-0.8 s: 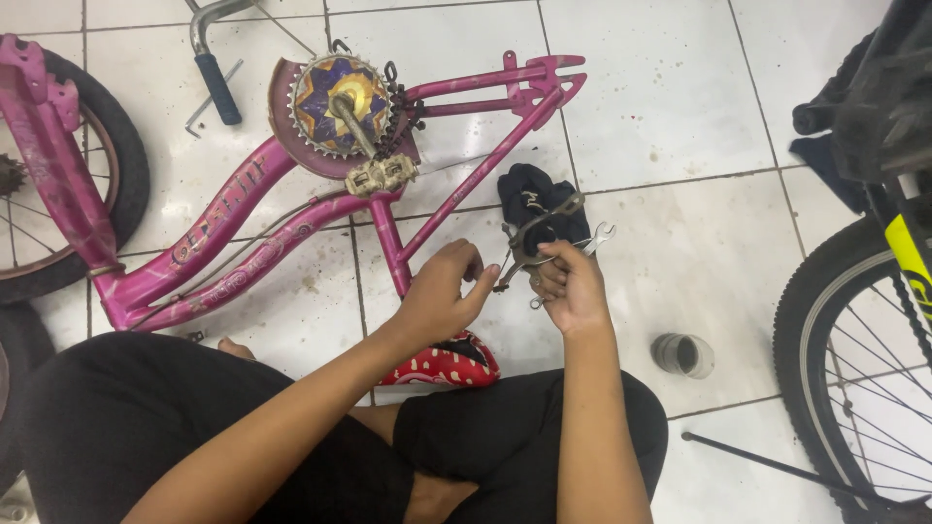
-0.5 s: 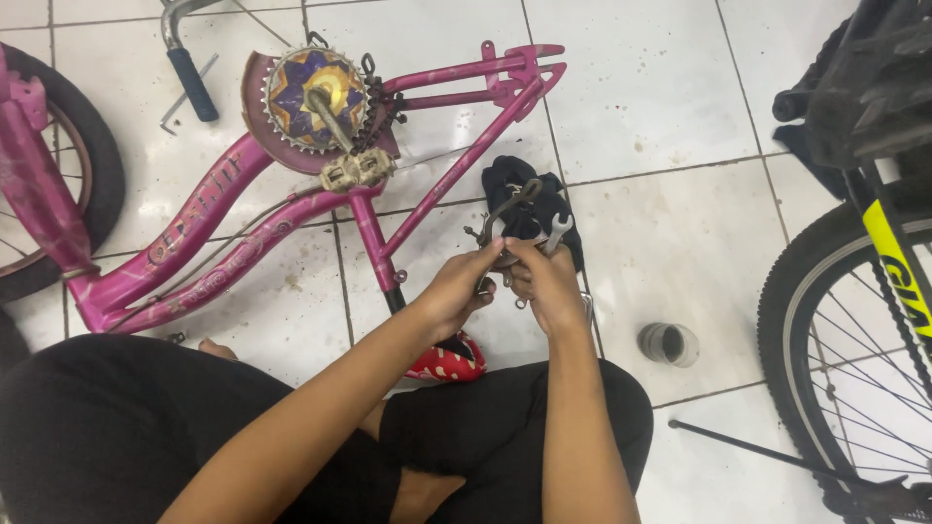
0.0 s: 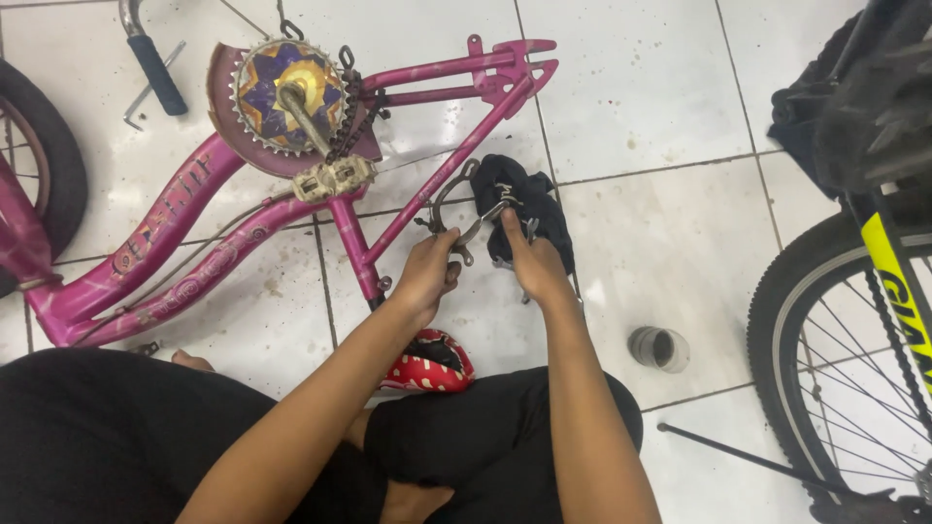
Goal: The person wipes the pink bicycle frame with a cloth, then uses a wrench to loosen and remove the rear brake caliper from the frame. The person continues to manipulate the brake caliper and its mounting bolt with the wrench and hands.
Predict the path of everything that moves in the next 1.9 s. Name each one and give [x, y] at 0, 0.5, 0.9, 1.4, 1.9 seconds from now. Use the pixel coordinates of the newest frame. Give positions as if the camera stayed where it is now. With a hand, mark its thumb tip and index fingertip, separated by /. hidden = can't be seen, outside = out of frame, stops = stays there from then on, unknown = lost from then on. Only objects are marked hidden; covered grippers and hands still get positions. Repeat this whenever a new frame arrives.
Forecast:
metal brake caliper: [460, 213] [470, 224] [528, 260] [616, 315] [609, 316]
silver combination wrench: [529, 255] [530, 265] [540, 270] stops
left hand: [455, 232]/[463, 246] [464, 240]/[466, 258] [517, 267]/[508, 288] [609, 316]/[593, 336] [601, 324]/[587, 341]
right hand: [510, 207]/[525, 248] [538, 246]/[536, 242] [620, 288]/[598, 274] [637, 435]/[644, 429] [623, 439]/[624, 434]

